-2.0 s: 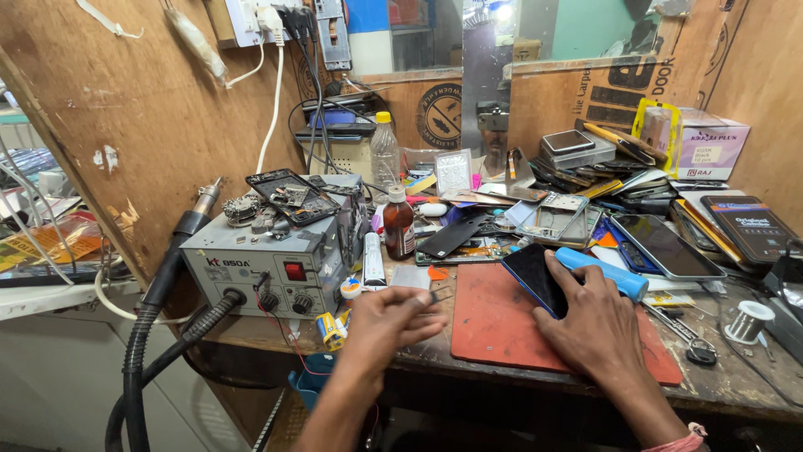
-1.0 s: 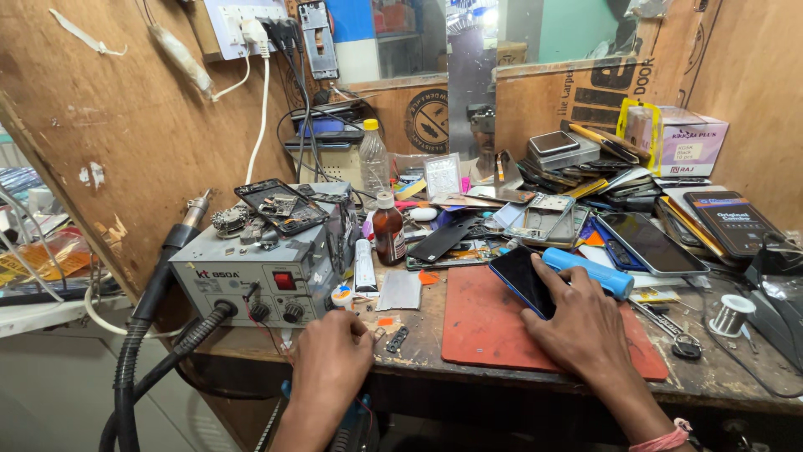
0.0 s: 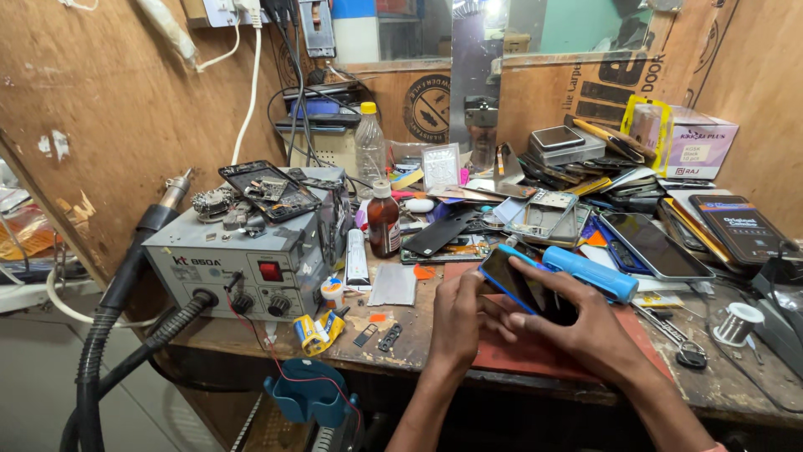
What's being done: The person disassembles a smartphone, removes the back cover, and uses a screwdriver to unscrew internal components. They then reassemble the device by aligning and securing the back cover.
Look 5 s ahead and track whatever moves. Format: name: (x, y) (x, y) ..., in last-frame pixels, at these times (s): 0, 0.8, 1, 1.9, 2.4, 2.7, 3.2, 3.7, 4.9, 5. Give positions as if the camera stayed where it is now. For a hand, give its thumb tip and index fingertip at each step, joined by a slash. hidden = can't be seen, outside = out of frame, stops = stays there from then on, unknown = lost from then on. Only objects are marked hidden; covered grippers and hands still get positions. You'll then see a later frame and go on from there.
blue smartphone with exposed battery: (524, 286) (567, 314) (557, 323) (555, 328) (554, 331) (552, 330) (554, 327) (536, 327) (519, 320) (517, 320)
silver precision screwdriver: hidden hidden hidden (554, 276) (554, 276) (554, 276) (554, 276) (532, 270) (505, 270) (501, 270)
left hand: (474, 269)/(504, 287) (499, 278)/(506, 265) (495, 277)/(497, 268) (528, 320)/(520, 272) (562, 356)/(551, 286) (561, 354)/(547, 289) (558, 357)/(531, 286) (488, 339)/(489, 270) (488, 341)/(472, 260) (489, 341)/(472, 260)
right hand: (518, 323)/(517, 263) (589, 277)/(533, 289) (567, 289)/(529, 297) (614, 289)/(603, 274) (612, 321)/(609, 316) (611, 322)/(609, 313) (614, 306)/(613, 298) (550, 284)/(550, 268) (496, 285)/(511, 236) (490, 289)/(505, 236)

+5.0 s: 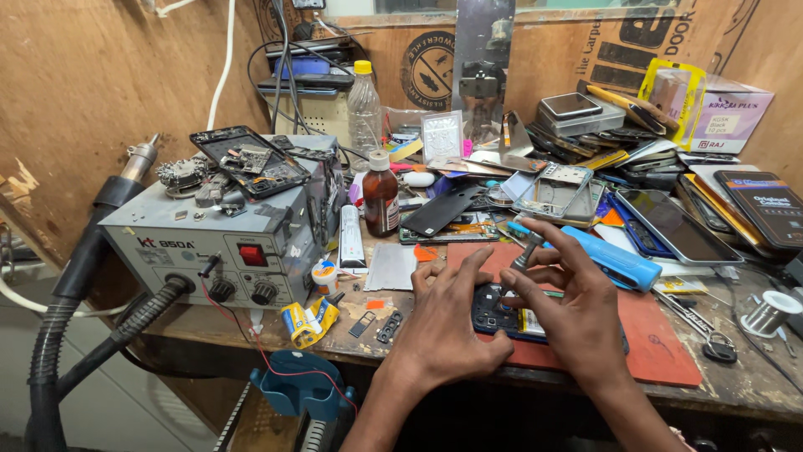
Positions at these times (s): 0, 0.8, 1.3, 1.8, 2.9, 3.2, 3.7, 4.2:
silver precision screwdriver: (521, 261) (505, 278) (506, 278) (510, 277) (528, 272) (535, 264) (520, 273) (508, 275)
left hand: (503, 341)/(483, 247) (504, 346)/(483, 253) (502, 347)/(483, 254) (503, 345)/(484, 255) (476, 314)/(481, 280) (504, 318)/(495, 307) (434, 298)/(430, 289) (441, 306)/(443, 287)
right hand: (506, 281)/(523, 221) (513, 289)/(504, 221) (511, 290)/(505, 222) (516, 287)/(519, 220) (514, 290)/(532, 223) (523, 279)/(546, 217) (510, 288)/(527, 212) (490, 300)/(508, 214)

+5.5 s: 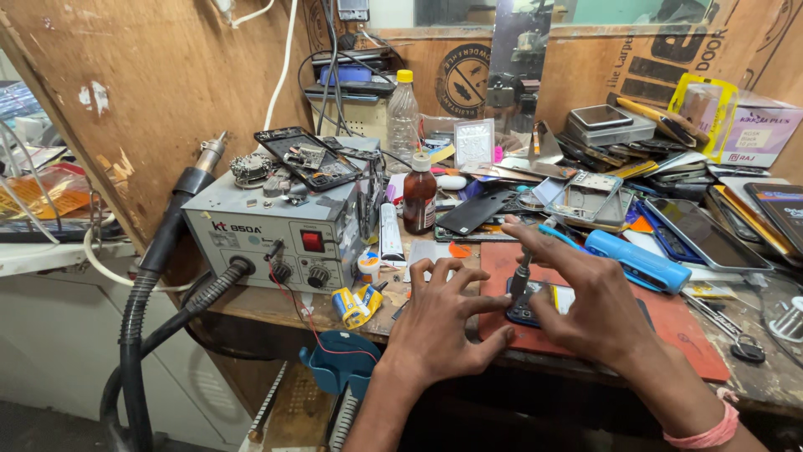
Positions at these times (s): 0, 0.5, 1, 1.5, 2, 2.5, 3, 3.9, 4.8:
silver precision screwdriver: (519, 276) (528, 272) (529, 273) (533, 273) (532, 278) (526, 282) (536, 271) (555, 261) (546, 275)
right hand: (521, 290)/(510, 222) (523, 287)/(520, 222) (524, 289)/(520, 225) (532, 291)/(527, 225) (535, 292)/(527, 225) (531, 294)/(524, 224) (536, 286)/(530, 222) (534, 274)/(555, 212) (529, 283)/(554, 223)

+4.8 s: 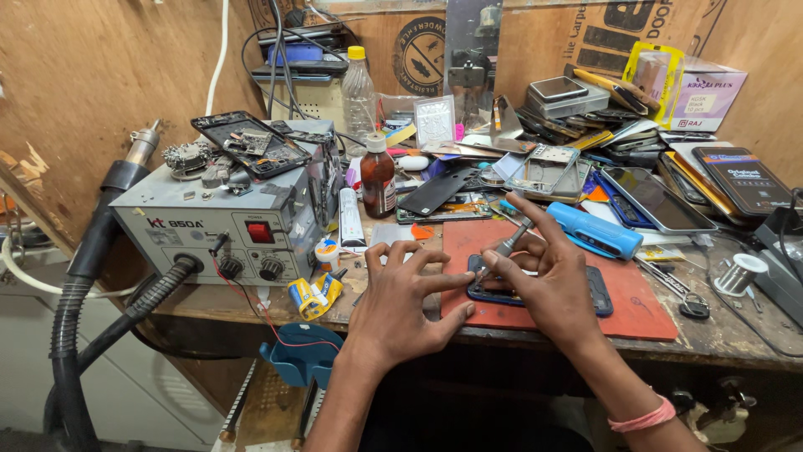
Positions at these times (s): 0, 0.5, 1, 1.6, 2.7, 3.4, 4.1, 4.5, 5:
silver precision screwdriver: (504, 249) (501, 249) (485, 244) (478, 254) (572, 227) (534, 246) (504, 246) (512, 252) (504, 257)
left hand: (470, 313)/(471, 283) (469, 314)/(469, 283) (468, 313)/(465, 289) (470, 314)/(466, 288) (471, 308)/(470, 282) (482, 303)/(482, 292) (479, 304)/(480, 292) (482, 310)/(480, 298) (482, 310)/(478, 300)
right hand: (487, 258)/(510, 196) (482, 261)/(501, 197) (472, 255)/(469, 192) (480, 264)/(469, 194) (551, 233)/(582, 178) (511, 258)/(535, 196) (478, 260)/(484, 208) (498, 266)/(492, 208) (495, 272)/(488, 214)

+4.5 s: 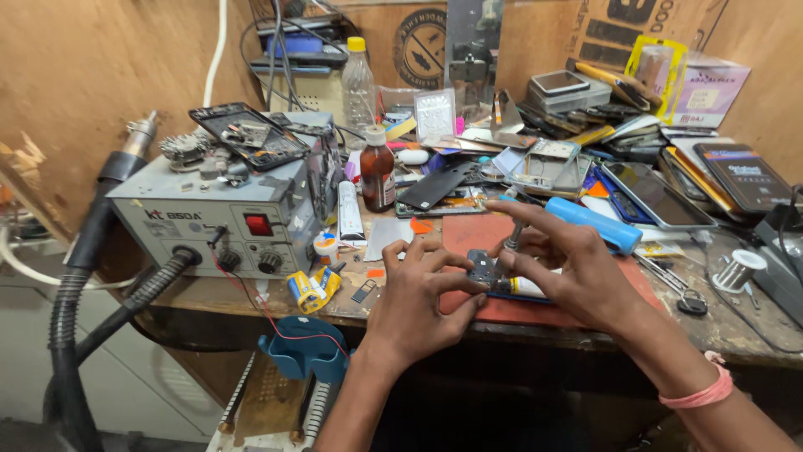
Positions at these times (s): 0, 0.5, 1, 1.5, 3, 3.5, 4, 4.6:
right hand: (496, 259)/(491, 201) (494, 265)/(487, 207) (492, 263)/(489, 200) (493, 259)/(493, 188) (497, 264)/(499, 195) (501, 262)/(495, 193) (509, 259)/(496, 192) (514, 264)/(494, 195)

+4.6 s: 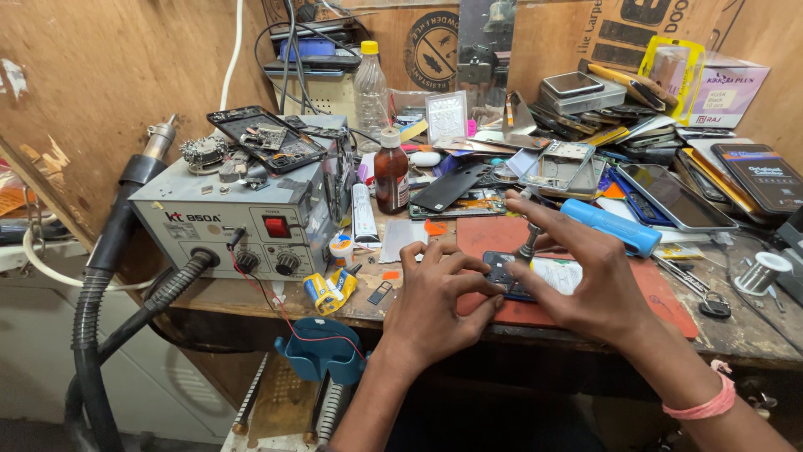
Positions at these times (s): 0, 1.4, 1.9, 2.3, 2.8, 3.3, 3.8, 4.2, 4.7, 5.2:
blue smartphone with exposed battery: (550, 277) (546, 279) (555, 279) (556, 267) (556, 267) (554, 260) (553, 264) (549, 264) stops
silver precision screwdriver: (527, 249) (555, 230) (581, 253) (610, 247) (624, 247) (660, 215) (637, 221) (576, 218) (544, 217) (534, 217)
left hand: (498, 304)/(495, 296) (498, 301)/(496, 291) (498, 298)/(494, 232) (501, 298)/(511, 228) (496, 297)/(507, 229) stops
right hand: (535, 267)/(516, 196) (534, 249)/(563, 171) (578, 260)/(575, 243) (594, 247)/(591, 228) (610, 250)/(597, 230) (655, 212)/(652, 181) (624, 220)/(628, 191) (569, 230)/(612, 168) (529, 234)/(566, 170) (517, 236)/(552, 172)

